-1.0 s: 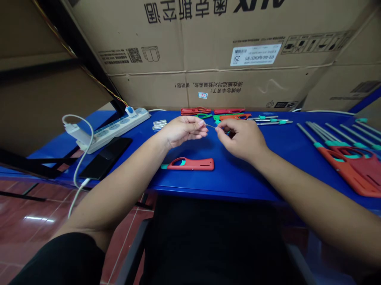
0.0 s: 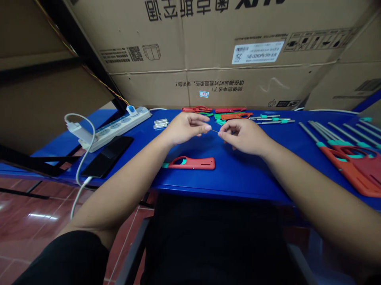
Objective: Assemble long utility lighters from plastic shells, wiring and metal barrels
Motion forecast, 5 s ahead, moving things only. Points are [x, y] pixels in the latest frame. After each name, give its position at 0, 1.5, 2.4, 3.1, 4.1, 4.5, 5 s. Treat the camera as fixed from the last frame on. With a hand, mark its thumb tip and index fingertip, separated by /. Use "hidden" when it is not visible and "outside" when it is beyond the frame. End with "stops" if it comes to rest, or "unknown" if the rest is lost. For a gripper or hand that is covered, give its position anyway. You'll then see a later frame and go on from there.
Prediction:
small screwdriver with purple handle: [221, 134] [221, 141] [217, 145] stops
left hand: [212, 127]/[210, 121] [214, 168]/[214, 162] stops
right hand: [219, 135]/[220, 138] [220, 144]/[215, 132] [218, 151]/[206, 129] [219, 152]/[208, 137] [216, 142]/[209, 137] [211, 144]/[215, 139] [214, 146]/[215, 141]

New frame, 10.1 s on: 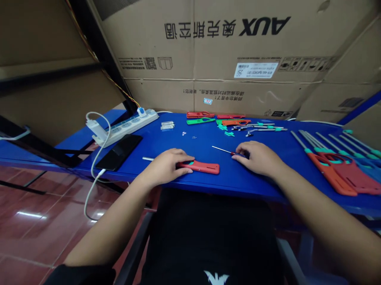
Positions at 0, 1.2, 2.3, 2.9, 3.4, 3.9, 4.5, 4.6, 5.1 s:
assembled red utility lighter: [188, 165] [300, 165] hidden hidden hidden hidden [310, 159] stops
orange lighter shell half: [200, 114] [200, 114] [200, 114] [199, 114] [200, 114] [197, 110] [209, 136] [210, 142] [227, 173]
orange lighter shell half: [236, 122] [236, 122] [236, 122] [232, 121] [232, 113] [269, 123] [255, 143] [264, 141] [271, 143]
left hand: [192, 171]/[196, 160] [207, 113]/[206, 102] [185, 110]/[185, 111] [191, 117]/[188, 114] [193, 114]/[191, 112] [194, 110]/[187, 112] [197, 142]/[198, 137] [197, 147]/[198, 143] [211, 177]/[216, 169]
right hand: [233, 156]/[236, 155] [297, 174]/[295, 161] [282, 135]/[284, 135] [234, 123]/[235, 118] [244, 113]/[243, 113] [259, 125]/[257, 126] [261, 148]/[259, 149] [270, 147]/[267, 148] [266, 131]/[266, 127]

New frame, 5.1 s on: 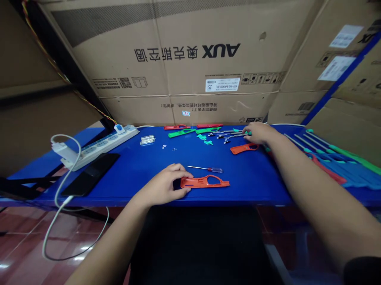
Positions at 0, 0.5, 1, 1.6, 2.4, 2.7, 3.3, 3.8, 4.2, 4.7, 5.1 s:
metal barrel with wiring: [245, 134] [243, 136] [241, 133] [227, 177] [230, 181] [231, 183] [232, 188] stops
left hand: [190, 189]/[195, 180] [188, 188]/[194, 177] [188, 186]/[192, 164] [199, 194]/[197, 177] [207, 175]/[207, 170] [216, 189]/[218, 180] [218, 193]/[220, 187] [220, 191]/[222, 190] [220, 189]/[222, 189] stops
right hand: [243, 137]/[243, 133] [240, 137]/[239, 133] [237, 130]/[237, 130] [225, 179]/[222, 179] [230, 182]/[225, 180] [231, 182]/[225, 183] [235, 188]/[228, 187] [235, 189]/[228, 190] [235, 186]/[228, 188] [231, 192]/[224, 190] [231, 192]/[223, 192]

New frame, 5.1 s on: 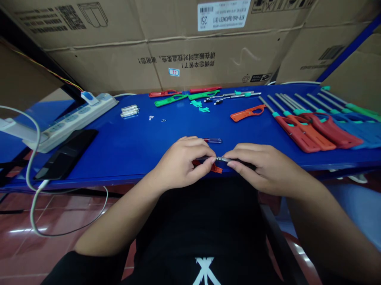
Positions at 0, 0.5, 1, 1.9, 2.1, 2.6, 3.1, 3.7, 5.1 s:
metal barrel with wiring: [229, 160] [230, 166] [229, 167] [225, 166] [225, 166] [224, 165] [224, 165] [226, 160] [224, 157]
left hand: [214, 160]/[216, 162] [218, 167]/[220, 169] [216, 167]/[216, 171] [209, 167]/[210, 171] [209, 168]/[209, 172] [209, 166]/[212, 156] [209, 169]/[215, 159] [208, 162]/[209, 160] [204, 165]/[204, 158]
right hand: [230, 164]/[221, 164] [234, 170]/[221, 168] [233, 171]/[220, 168] [229, 171]/[217, 165] [228, 172]/[216, 166] [227, 170]/[215, 166] [228, 169]/[218, 164] [225, 159]/[215, 157] [221, 156]/[217, 160]

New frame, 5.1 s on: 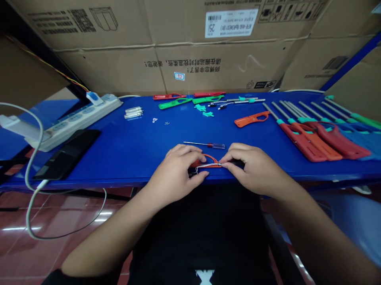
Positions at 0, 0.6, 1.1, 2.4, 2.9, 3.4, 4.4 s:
left hand: [207, 171]/[208, 163] [207, 159]/[208, 156] [201, 174]/[208, 159] [186, 152]/[198, 153] [194, 168]/[198, 163] [194, 156]/[198, 158] [190, 158]/[200, 160]

